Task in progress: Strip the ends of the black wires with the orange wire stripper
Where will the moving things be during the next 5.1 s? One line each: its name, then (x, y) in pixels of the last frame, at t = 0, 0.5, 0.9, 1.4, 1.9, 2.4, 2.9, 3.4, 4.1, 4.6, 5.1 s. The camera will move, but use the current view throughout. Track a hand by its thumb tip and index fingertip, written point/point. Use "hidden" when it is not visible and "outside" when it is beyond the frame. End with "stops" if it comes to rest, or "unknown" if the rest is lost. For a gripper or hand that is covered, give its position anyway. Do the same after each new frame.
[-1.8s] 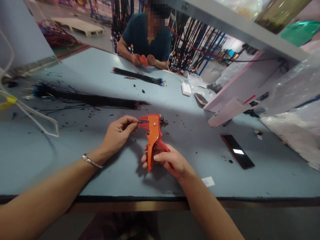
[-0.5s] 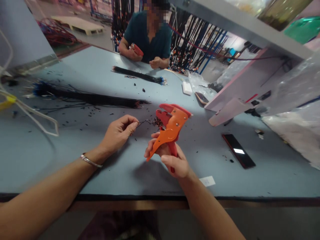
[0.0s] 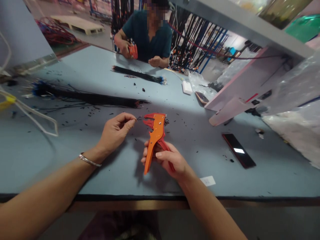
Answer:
orange and red wire stripper: (157, 136) (153, 137) (152, 138) (153, 139) (153, 139) (153, 140) (154, 140) (153, 140) stops
left hand: (135, 121)/(136, 122) (137, 123)/(138, 125) (137, 123)/(138, 125) (139, 124)/(139, 126) (138, 124)/(138, 126) (138, 124)/(138, 127) stops
right hand: (157, 156)/(148, 146) (152, 159)/(145, 149) (149, 162)/(144, 148) (148, 159)/(146, 155) (148, 160)/(147, 155) (148, 162)/(146, 156) (148, 158)/(147, 156) (146, 157)/(147, 157) (146, 156)/(148, 158) (143, 154)/(148, 160) (143, 152)/(150, 159)

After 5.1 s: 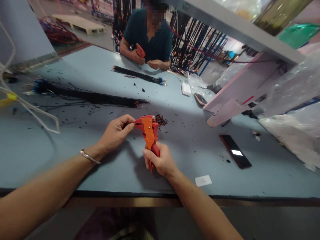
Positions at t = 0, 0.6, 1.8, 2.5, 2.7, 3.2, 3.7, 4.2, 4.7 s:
single thin black wire: (135, 122) (139, 121) (135, 124) hidden hidden hidden (143, 130) (142, 132) hidden
left hand: (137, 124)/(136, 127) (138, 124)/(137, 128) (139, 125)/(137, 128) (146, 136)/(143, 134) (147, 136)/(145, 135) (148, 134)/(145, 134) (144, 132)/(142, 137) (145, 131)/(141, 137) (146, 133)/(144, 134)
right hand: (141, 150)/(148, 157) (151, 146)/(151, 150) (152, 147)/(154, 133) (152, 146)/(153, 132) (152, 146)/(153, 132) (149, 149)/(148, 136) (147, 148)/(145, 146) (146, 148)/(146, 147) (150, 147)/(151, 136)

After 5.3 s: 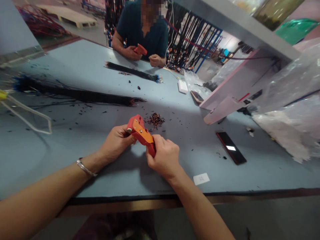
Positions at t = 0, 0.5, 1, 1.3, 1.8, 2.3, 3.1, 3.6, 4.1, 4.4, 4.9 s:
orange and red wire stripper: (145, 136) (144, 135) (145, 135) (145, 134) (158, 128) (172, 126) (154, 137) (149, 140) (142, 145) (156, 148) (164, 155)
single thin black wire: hidden hidden hidden (139, 142) (142, 132) (133, 117) (122, 126) (116, 120) (114, 120) (118, 121) (118, 120)
left hand: (143, 136)/(139, 138) (144, 134)/(140, 137) (146, 134)/(142, 136) (145, 132)/(141, 138) (143, 130)/(140, 134) (132, 120)/(133, 119) (118, 109)/(120, 108) (108, 104)/(111, 103) (106, 104)/(108, 102) (111, 106)/(111, 104) (113, 106)/(113, 104)
right hand: (150, 147)/(151, 142) (150, 147)/(150, 140) (150, 147)/(152, 141) (149, 146)/(152, 143) (151, 141)/(150, 140) (169, 135)/(159, 131) (156, 144)/(148, 144) (149, 155)/(144, 154) (146, 154)/(153, 153) (165, 156)/(165, 151) (172, 160)/(168, 149)

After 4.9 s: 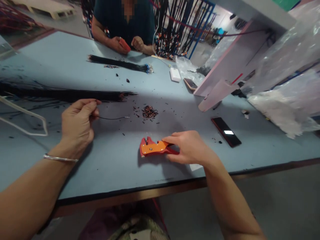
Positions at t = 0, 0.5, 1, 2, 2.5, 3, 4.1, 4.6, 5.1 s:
orange and red wire stripper: (158, 147) (155, 132) (169, 135) (149, 123) (147, 127) (148, 126) (151, 124) (143, 131) (144, 131)
single thin black wire: (106, 118) (113, 116) (119, 121) (136, 127) (136, 127) (136, 127) (128, 122) (121, 117) (122, 116)
left hand: (97, 104)/(97, 101) (108, 108)/(108, 106) (114, 111)/(114, 112) (126, 131)/(135, 129) (130, 130)/(134, 123) (131, 131)/(134, 128) (123, 124)/(125, 125) (117, 120)/(119, 122) (118, 119)/(119, 121)
right hand: (166, 151)/(162, 140) (162, 139)/(162, 132) (176, 140)/(173, 131) (145, 142)/(141, 125) (142, 149)/(137, 131) (144, 146)/(139, 130) (146, 142)/(141, 128) (142, 147)/(136, 135) (143, 148)/(139, 142)

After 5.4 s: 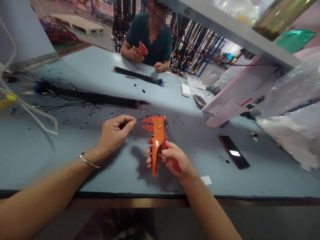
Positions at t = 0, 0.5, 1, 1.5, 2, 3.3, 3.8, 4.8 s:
orange and red wire stripper: (158, 139) (161, 138) (158, 140) (158, 142) (160, 143) (157, 142) (155, 142) (173, 133)
single thin black wire: (138, 120) (141, 122) (142, 125) (143, 127) (142, 128) (141, 127) (140, 127) (140, 122)
left hand: (135, 121)/(136, 123) (138, 122)/(138, 124) (140, 126)/(140, 129) (141, 128)/(142, 130) (142, 129)/(142, 131) (141, 128)/(140, 132) (140, 128)/(139, 132) (138, 123)/(137, 127)
right hand: (162, 153)/(151, 144) (164, 153)/(152, 143) (163, 153)/(150, 145) (157, 162)/(151, 149) (158, 162)/(154, 153) (153, 154)/(152, 154) (150, 152)/(152, 155) (168, 140)/(165, 138)

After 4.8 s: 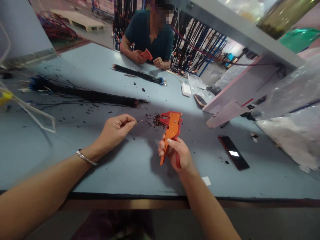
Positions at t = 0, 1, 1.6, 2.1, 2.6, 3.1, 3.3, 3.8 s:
orange and red wire stripper: (172, 133) (159, 135) (146, 142) (144, 142) (148, 139) (147, 137) (151, 135) (152, 136)
single thin black wire: (138, 121) (143, 129) hidden hidden hidden hidden (142, 130) (145, 133)
left hand: (136, 123)/(135, 127) (142, 130)/(139, 135) (144, 133)/(142, 135) (146, 138)/(144, 136) (151, 138)/(147, 140) (148, 134)/(145, 136) (146, 131)/(140, 138) (145, 134)/(142, 139)
right hand: (167, 140)/(163, 138) (152, 149)/(151, 141) (152, 150)/(151, 136) (151, 150)/(150, 136) (152, 150)/(151, 134) (150, 151)/(147, 138) (148, 150)/(145, 142) (148, 149)/(145, 141)

